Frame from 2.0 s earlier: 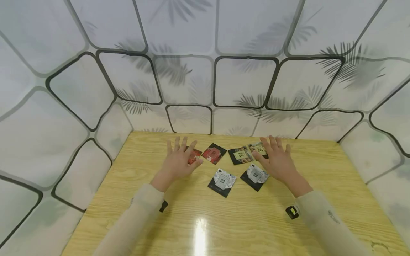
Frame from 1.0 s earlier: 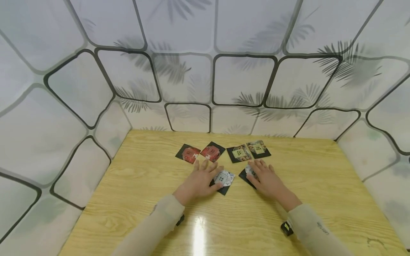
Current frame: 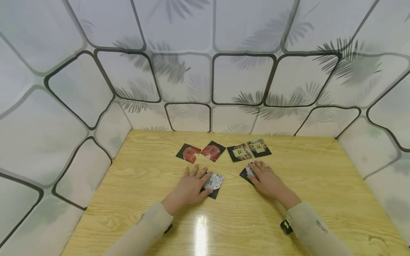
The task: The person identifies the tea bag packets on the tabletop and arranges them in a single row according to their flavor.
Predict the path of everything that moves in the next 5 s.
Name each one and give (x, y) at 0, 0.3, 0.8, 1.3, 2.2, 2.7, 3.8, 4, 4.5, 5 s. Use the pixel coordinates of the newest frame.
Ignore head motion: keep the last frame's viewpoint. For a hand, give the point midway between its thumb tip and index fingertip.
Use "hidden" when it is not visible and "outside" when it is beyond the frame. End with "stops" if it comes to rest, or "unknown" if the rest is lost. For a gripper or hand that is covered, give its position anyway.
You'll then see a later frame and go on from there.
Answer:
white and black tea packet: (211, 185) (206, 186) (195, 187) (187, 186) (182, 186) stops
white and black tea packet: (254, 174) (254, 174) (254, 174) (254, 174) (254, 174) (252, 174) (219, 186) (213, 189) (206, 189) (204, 187)
left hand: (213, 180) (207, 182) (197, 183) (188, 183) (182, 182) unknown
right hand: (248, 169) (248, 169) (249, 169) (249, 169) (248, 170) (246, 170) (213, 185) (207, 187) (199, 188) (197, 185)

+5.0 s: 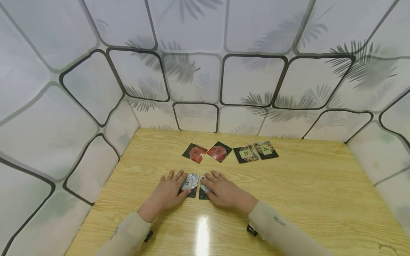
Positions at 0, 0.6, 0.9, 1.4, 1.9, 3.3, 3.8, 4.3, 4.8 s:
red and black tea packet: (220, 151) (220, 151) (220, 151) (220, 151) (220, 151) (223, 159) (228, 166) (231, 169) (232, 170)
right hand: (203, 186) (203, 185) (203, 185) (207, 179) (212, 165) (221, 166) (226, 172) (231, 174) (230, 171)

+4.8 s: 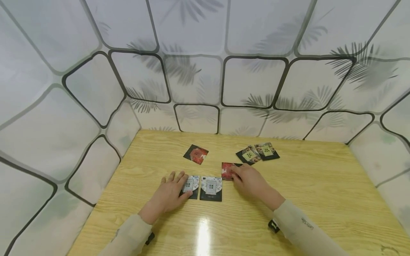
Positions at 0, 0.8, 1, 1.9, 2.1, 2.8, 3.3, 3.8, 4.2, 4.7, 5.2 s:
red and black tea packet: (233, 171) (236, 174) (238, 176) (236, 187) (237, 189) stops
red and black tea packet: (196, 154) (196, 154) (196, 154) (196, 154) (196, 154) (196, 154) (196, 154) (196, 154) (196, 154) (197, 155) (206, 158)
right hand: (230, 172) (234, 174) (233, 175) (232, 185) (232, 187) (232, 189) (228, 183) (207, 164) (195, 157) (196, 159) (205, 164)

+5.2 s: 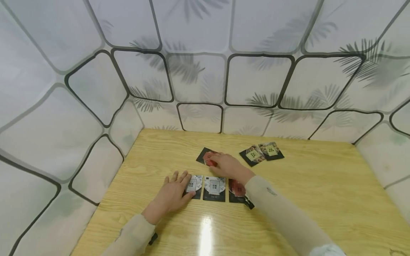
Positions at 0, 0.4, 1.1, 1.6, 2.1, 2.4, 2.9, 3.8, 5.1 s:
red and black tea packet: (209, 158) (221, 160) (240, 163) (252, 166) (261, 171) (264, 176) (266, 176) (267, 186) (265, 191)
yellow and black tea packet: (252, 156) (252, 156) (261, 156) (264, 155) stops
yellow and black tea packet: (271, 151) (271, 151) (277, 150) (280, 149) stops
right hand: (208, 163) (222, 166) (241, 170) (249, 166) (254, 175) (255, 176) (259, 174) (259, 184) unknown

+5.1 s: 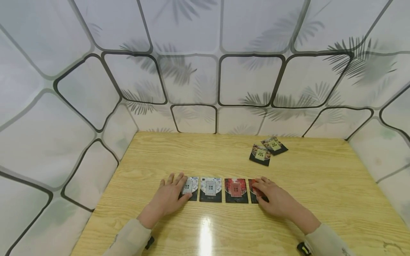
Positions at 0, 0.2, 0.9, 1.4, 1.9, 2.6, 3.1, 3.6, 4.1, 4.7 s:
yellow and black tea packet: (260, 155) (260, 155) (260, 155) (260, 155) (260, 156) (264, 158) (269, 161) (272, 163) (276, 167) (279, 170)

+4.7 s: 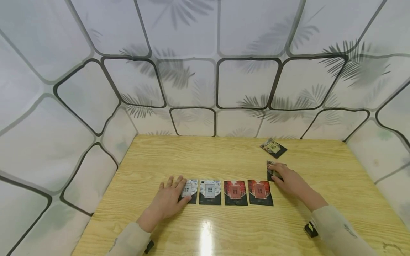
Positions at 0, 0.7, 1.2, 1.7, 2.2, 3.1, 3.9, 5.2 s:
yellow and black tea packet: (278, 171) (282, 177) (283, 183) (284, 189) (285, 192) stops
right hand: (269, 172) (274, 177) (275, 183) (275, 189) (276, 193) (276, 193) (275, 180) (266, 147)

